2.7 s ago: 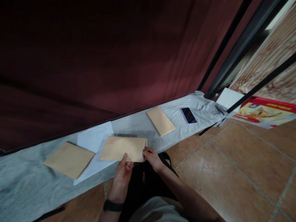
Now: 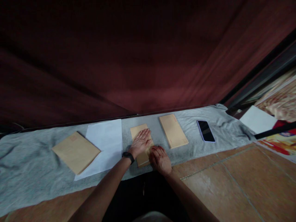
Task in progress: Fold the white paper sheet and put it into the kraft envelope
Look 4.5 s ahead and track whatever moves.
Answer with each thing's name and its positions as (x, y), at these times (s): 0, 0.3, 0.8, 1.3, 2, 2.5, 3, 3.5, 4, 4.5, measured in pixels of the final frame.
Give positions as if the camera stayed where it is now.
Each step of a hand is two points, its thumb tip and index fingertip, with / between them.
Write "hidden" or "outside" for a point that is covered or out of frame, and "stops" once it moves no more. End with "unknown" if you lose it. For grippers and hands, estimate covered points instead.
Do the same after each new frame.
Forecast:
left hand: (151, 141)/(152, 133) (152, 152)/(154, 142) (151, 169)/(155, 159) (146, 165)/(153, 160) (144, 166)/(152, 161) (141, 170)/(148, 163) (139, 170)/(149, 161) (141, 171)/(149, 164) (145, 168)/(150, 163) (146, 169)/(149, 163)
right hand: (153, 157)/(149, 150) (155, 156)/(152, 152) (157, 154)/(153, 152) (157, 153)/(153, 152) (160, 151)/(155, 150) (141, 156)/(135, 152) (141, 136)/(138, 130) (141, 158)/(135, 155) (143, 141)/(141, 134) (153, 169)/(149, 161)

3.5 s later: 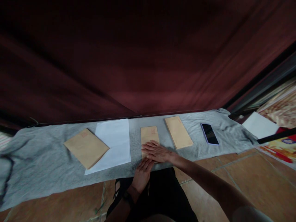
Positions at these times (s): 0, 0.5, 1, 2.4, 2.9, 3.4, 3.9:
left hand: (148, 169)/(156, 162) (151, 166)/(156, 161) (153, 167)/(156, 162) (147, 148)/(145, 147) (146, 147)/(143, 139) (149, 139)/(149, 131) (153, 137)/(155, 130)
right hand: (148, 157)/(142, 153) (149, 141)/(147, 134) (160, 168)/(156, 159) (166, 150)/(164, 145) (166, 158)/(168, 149) (157, 163)/(155, 153) (157, 163)/(155, 153)

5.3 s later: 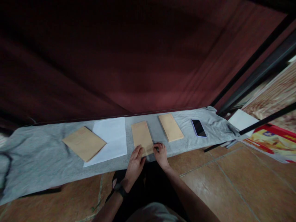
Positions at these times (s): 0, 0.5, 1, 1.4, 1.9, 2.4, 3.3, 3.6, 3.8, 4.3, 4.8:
kraft envelope: (143, 138) (135, 131) (142, 139) (143, 139) (143, 137) stops
left hand: (143, 158)/(144, 149) (137, 146)/(136, 137) (146, 149)/(144, 148) (143, 160)/(144, 159) (139, 160)/(142, 155) (142, 156)/(143, 150) (146, 164)/(149, 154) (146, 163)/(148, 152) (145, 164)/(145, 153) (142, 165)/(145, 152) (148, 155)/(148, 146)
right hand: (155, 148)/(154, 147) (145, 144)/(142, 142) (153, 150)/(151, 146) (153, 149)/(150, 146) (153, 149)/(150, 146) (152, 155)/(149, 154) (145, 160)/(141, 152) (147, 161)/(146, 150) (152, 159)/(151, 149) (144, 163)/(144, 152) (150, 160)/(149, 151)

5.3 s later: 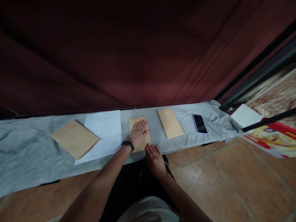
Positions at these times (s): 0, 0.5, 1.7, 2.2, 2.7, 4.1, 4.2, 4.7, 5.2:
kraft envelope: (140, 133) (140, 134) (140, 133) (139, 133) (140, 133) (141, 127) (145, 127) (145, 134) (142, 133)
left hand: (148, 131)/(147, 123) (146, 129)/(147, 121) (145, 163)/(143, 149) (143, 163)/(141, 151) (139, 163)/(139, 152) (147, 146)/(142, 137) (147, 146)/(142, 138) (142, 149)/(142, 148) (138, 147)/(138, 146)
right hand: (149, 157)/(145, 147) (149, 157)/(145, 147) (147, 157)/(144, 147) (149, 157)/(146, 148) (140, 161)/(138, 151) (149, 150)/(148, 145) (150, 145)/(148, 147) (146, 148)/(144, 152) (145, 151)/(144, 155)

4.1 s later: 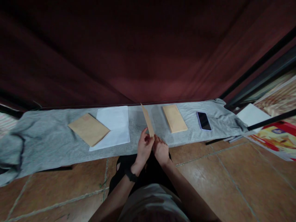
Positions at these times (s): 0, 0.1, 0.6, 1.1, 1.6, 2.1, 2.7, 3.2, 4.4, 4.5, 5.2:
kraft envelope: (148, 120) (151, 121) (151, 128) (148, 127) stops
left hand: (153, 137)/(148, 129) (153, 137)/(148, 130) (148, 141)/(147, 140) (144, 139)/(143, 138) (142, 138)/(142, 134) (153, 125)/(154, 119) (153, 126)/(154, 119) (155, 138)/(157, 130) (149, 156)/(150, 143) stops
right hand: (154, 141)/(153, 137) (155, 137)/(153, 140) (152, 140)/(150, 144) (150, 143)/(149, 147) (156, 149)/(153, 140) (158, 148)/(153, 140) (158, 149)/(154, 140) (158, 148)/(154, 141) (153, 150)/(151, 141) (155, 149)/(153, 140) (158, 140)/(159, 138)

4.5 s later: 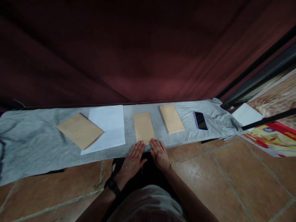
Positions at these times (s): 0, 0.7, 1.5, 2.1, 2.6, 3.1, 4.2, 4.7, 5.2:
kraft envelope: (144, 128) (144, 128) (144, 127) (148, 126) (172, 117) stops
white paper sheet: (105, 128) (105, 128) (105, 128) (105, 128) (105, 128) (105, 128) (106, 128) (106, 128) (121, 134)
left hand: (146, 158)/(146, 145) (146, 158)/(147, 145) (143, 150)/(140, 139) (150, 140)/(149, 137) (145, 139)/(144, 138) (145, 140)/(144, 139) (121, 145)/(117, 139) (115, 147)/(118, 142) (130, 151)/(137, 144)
right hand: (152, 151)/(150, 142) (155, 141)/(156, 139) (153, 141)/(155, 139) (157, 140)/(158, 142) (178, 126)/(181, 132) (178, 126)/(178, 130) unknown

